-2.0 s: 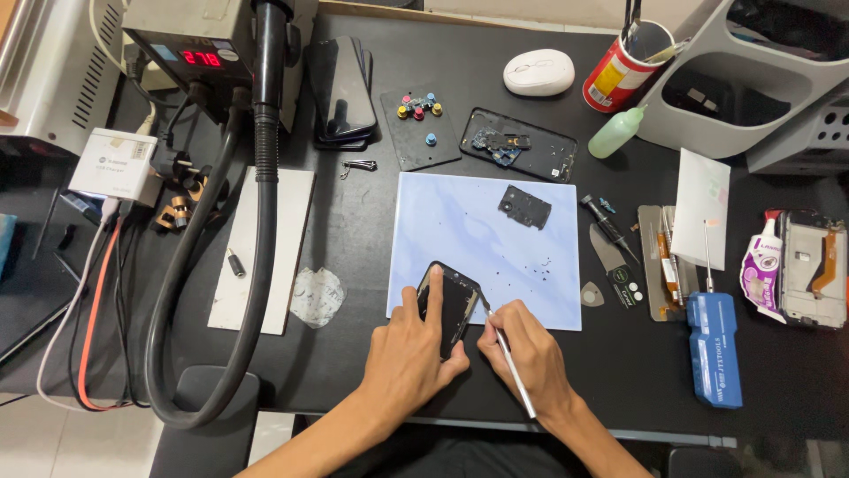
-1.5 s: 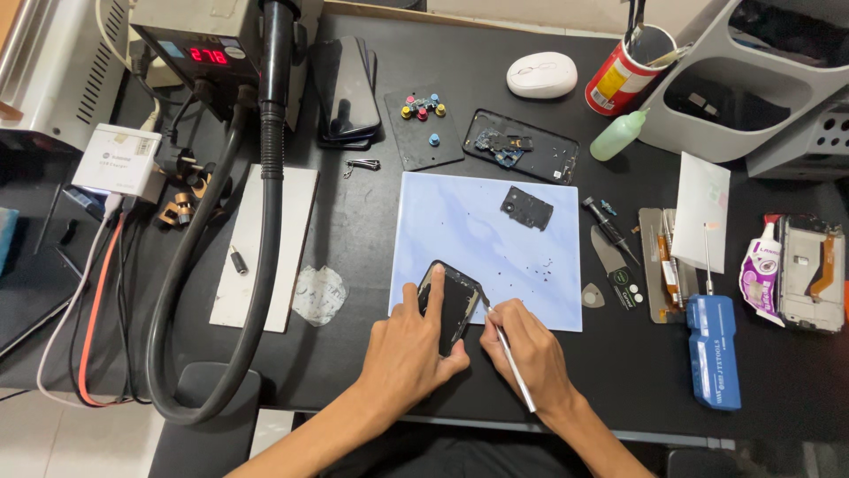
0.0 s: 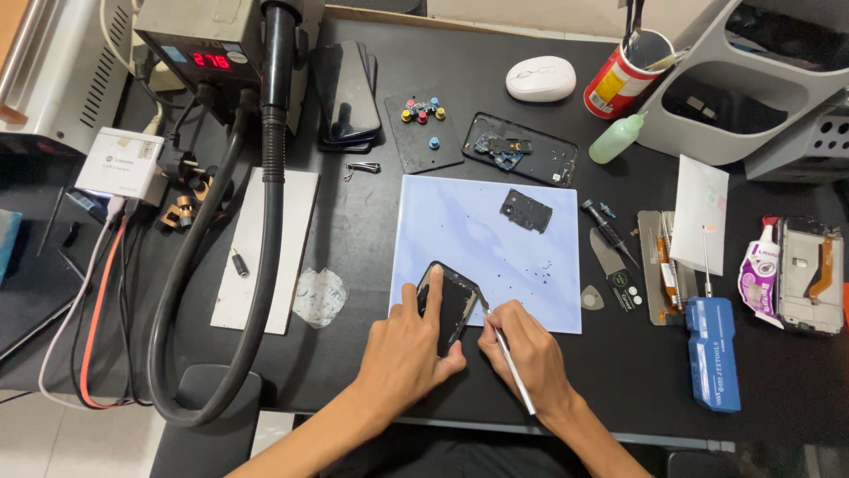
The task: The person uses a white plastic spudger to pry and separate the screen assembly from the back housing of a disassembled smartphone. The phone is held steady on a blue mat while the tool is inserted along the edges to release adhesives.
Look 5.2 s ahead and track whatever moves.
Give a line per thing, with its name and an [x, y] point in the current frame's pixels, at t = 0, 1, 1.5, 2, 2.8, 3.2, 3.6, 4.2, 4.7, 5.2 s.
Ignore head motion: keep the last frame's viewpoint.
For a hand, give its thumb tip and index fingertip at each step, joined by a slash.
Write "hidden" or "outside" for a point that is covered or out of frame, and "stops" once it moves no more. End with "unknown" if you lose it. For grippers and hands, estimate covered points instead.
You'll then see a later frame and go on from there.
white-silver pry tool: [505, 351] [530, 323] [514, 333] [508, 332] [555, 329] [525, 348] [512, 355] [506, 357] [508, 351] [511, 346]
left hand: [458, 351]/[429, 268] [457, 349]/[459, 270] [445, 339]/[469, 278] [442, 338]/[471, 281] [465, 360]/[441, 272] [459, 352]/[429, 269] [461, 350]/[427, 273] [460, 353]/[425, 274] [450, 348]/[425, 269] [445, 345]/[423, 266]
right hand: [485, 327]/[496, 320] [492, 309]/[495, 299] [491, 318]/[501, 309] [489, 321]/[501, 316] [535, 296]/[528, 317] [502, 325]/[508, 315] [486, 331]/[498, 324] [482, 331]/[494, 326] [484, 327]/[493, 320] [484, 325]/[489, 318]

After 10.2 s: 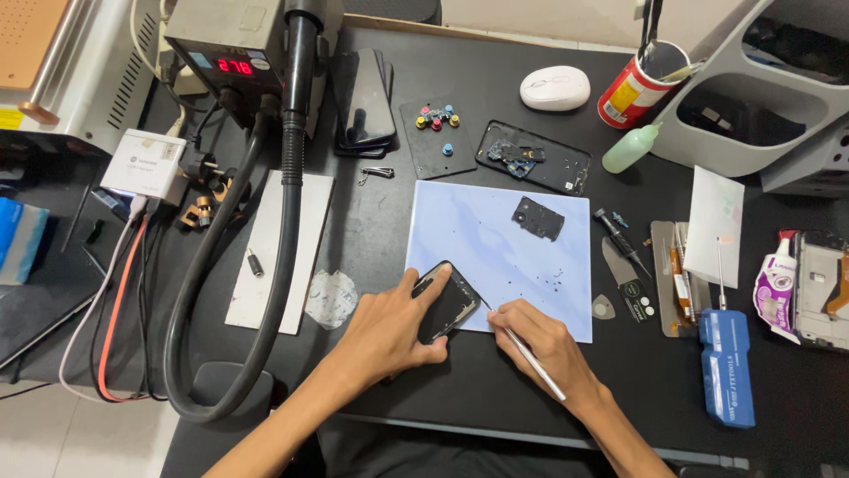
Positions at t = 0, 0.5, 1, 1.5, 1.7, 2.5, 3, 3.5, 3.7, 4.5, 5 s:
left hand: [442, 348]/[440, 263] [441, 346]/[441, 262] [440, 346]/[440, 263] [444, 345]/[441, 261] [447, 349]/[441, 263] [456, 347]/[438, 267] stops

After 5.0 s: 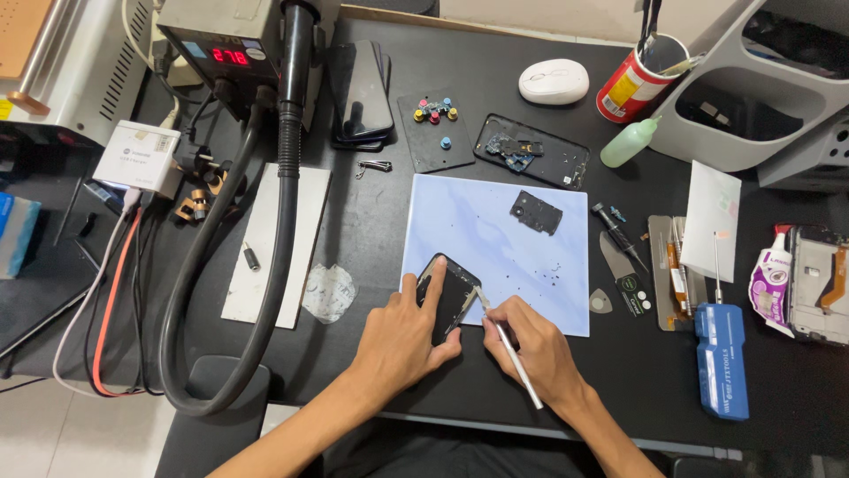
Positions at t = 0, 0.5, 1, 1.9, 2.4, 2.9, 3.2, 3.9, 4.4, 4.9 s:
left hand: [458, 339]/[433, 259] [459, 337]/[433, 259] [460, 336]/[432, 259] [461, 342]/[433, 263] [465, 341]/[431, 265] [466, 343]/[430, 265] [463, 341]/[430, 263] [444, 344]/[446, 260] stops

